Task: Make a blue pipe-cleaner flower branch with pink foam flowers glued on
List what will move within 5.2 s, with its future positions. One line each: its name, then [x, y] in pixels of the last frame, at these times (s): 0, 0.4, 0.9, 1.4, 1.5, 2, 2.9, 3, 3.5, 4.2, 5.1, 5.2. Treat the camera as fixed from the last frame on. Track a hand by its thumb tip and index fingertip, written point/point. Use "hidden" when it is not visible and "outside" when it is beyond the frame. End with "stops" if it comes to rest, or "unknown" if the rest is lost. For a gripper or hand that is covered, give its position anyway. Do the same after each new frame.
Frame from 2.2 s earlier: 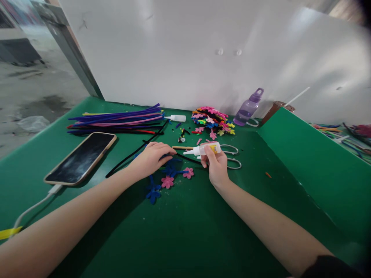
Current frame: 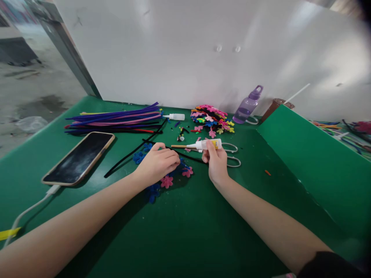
white glue bottle with yellow label: [208, 144] [208, 144] [208, 145] [207, 144] [207, 144] [208, 145] [198, 149] stops
left hand: [178, 162]/[178, 164] [181, 166]/[178, 165] [184, 165]/[185, 166] [183, 163]/[184, 167] [182, 163]/[184, 166] [182, 164]/[184, 166] [181, 164]/[183, 168] [180, 164]/[182, 169] [179, 165]/[183, 170] [180, 165]/[184, 168] [178, 156]/[176, 157] [176, 154]/[175, 155]
right hand: [209, 142]/[206, 143] [209, 142]/[206, 143] [209, 142]/[206, 144] [208, 141]/[206, 143] [208, 141]/[206, 143] [210, 141]/[206, 143] [194, 152]/[195, 144] stops

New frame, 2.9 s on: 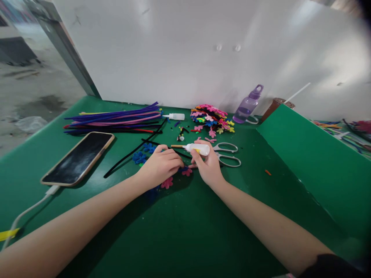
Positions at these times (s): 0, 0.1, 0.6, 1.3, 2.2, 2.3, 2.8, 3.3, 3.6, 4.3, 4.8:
left hand: [180, 164]/[182, 168] [180, 164]/[182, 169] [179, 165]/[183, 170] [179, 165]/[184, 168] [178, 156]/[176, 157] [176, 154]/[174, 155] [171, 150]/[166, 155] [178, 159]/[178, 160] [183, 170]/[184, 168] stops

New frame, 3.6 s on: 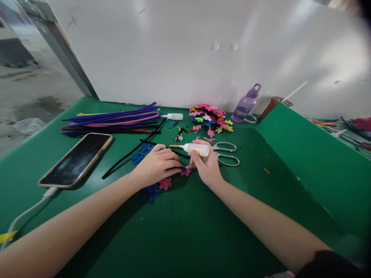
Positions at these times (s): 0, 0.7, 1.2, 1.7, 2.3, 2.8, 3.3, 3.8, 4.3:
white glue bottle with yellow label: [197, 149] [194, 150] [195, 149] [194, 149] [200, 147] [200, 146] [200, 145] [197, 146] [205, 144]
left hand: [181, 169]/[182, 168] [181, 169]/[182, 168] [181, 170]/[182, 169] [181, 171]/[182, 169] [177, 159]/[178, 157] [154, 141]/[144, 150] [152, 143]/[157, 143] [157, 150]/[156, 153] [168, 152]/[172, 153]
right hand: [192, 152]/[194, 144] [189, 153]/[192, 145] [191, 152]/[193, 144] [190, 153]/[192, 145] [196, 148]/[198, 142] [198, 146]/[199, 142] [198, 146]/[199, 142] [193, 150]/[197, 141] [195, 149]/[203, 138]

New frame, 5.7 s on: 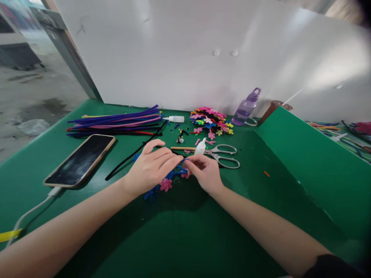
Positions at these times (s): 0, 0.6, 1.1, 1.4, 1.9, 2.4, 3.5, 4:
blue flower with pipe-cleaner stem: [183, 160] [180, 160] [174, 158] [182, 162] [180, 162] [175, 164] [162, 150] [163, 151]
left hand: [176, 163]/[182, 160] [182, 163]/[181, 166] [181, 161]/[179, 162] [173, 160]/[180, 162] [174, 161]/[179, 164] [177, 171]/[174, 175] [171, 150]/[169, 146] [172, 152]/[173, 145]
right hand: [186, 163]/[185, 162] [187, 164]/[184, 162] [190, 166]/[186, 162] [189, 160]/[184, 167] [184, 164]/[184, 169] [186, 172]/[181, 172] [196, 151]/[206, 145] [204, 148]/[206, 142]

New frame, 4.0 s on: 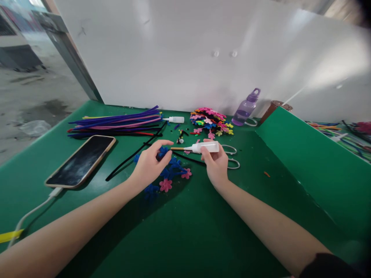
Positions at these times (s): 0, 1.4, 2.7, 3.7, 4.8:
blue flower with pipe-cleaner stem: [163, 152] [165, 161] stops
left hand: [172, 153]/[173, 145] [174, 159]/[170, 161] [175, 158]/[171, 161] [174, 157]/[170, 159] [173, 156]/[169, 159]
right hand: [204, 148]/[206, 143] [205, 147]/[205, 154] [202, 149]/[202, 152] [203, 149]/[202, 150] [204, 148]/[203, 149]

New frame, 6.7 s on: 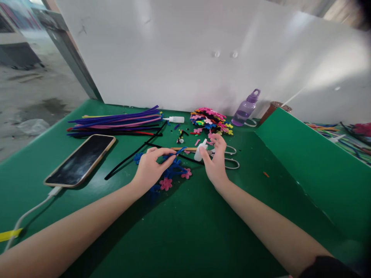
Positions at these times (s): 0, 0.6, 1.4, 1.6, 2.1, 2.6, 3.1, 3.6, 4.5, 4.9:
blue flower with pipe-cleaner stem: [168, 157] [182, 162] [200, 169] [200, 177] [193, 176] [200, 178] [200, 178] [198, 178] [198, 180] [201, 178]
left hand: [174, 157]/[175, 154] [182, 159]/[182, 155] [176, 162]/[182, 159] [177, 164]/[182, 164] [180, 167]/[184, 168] [181, 171]/[185, 168] [181, 173]/[185, 168] [180, 173]/[186, 163] [183, 171]/[185, 167] [179, 166]/[184, 164]
right hand: [204, 148]/[215, 135] [186, 165]/[189, 159] [202, 172]/[201, 171] [203, 177]/[199, 178] [198, 180]/[197, 184] [194, 177]/[196, 176] [196, 175]/[197, 179] [194, 177]/[197, 183] [198, 171]/[198, 177] [195, 176]/[192, 176]

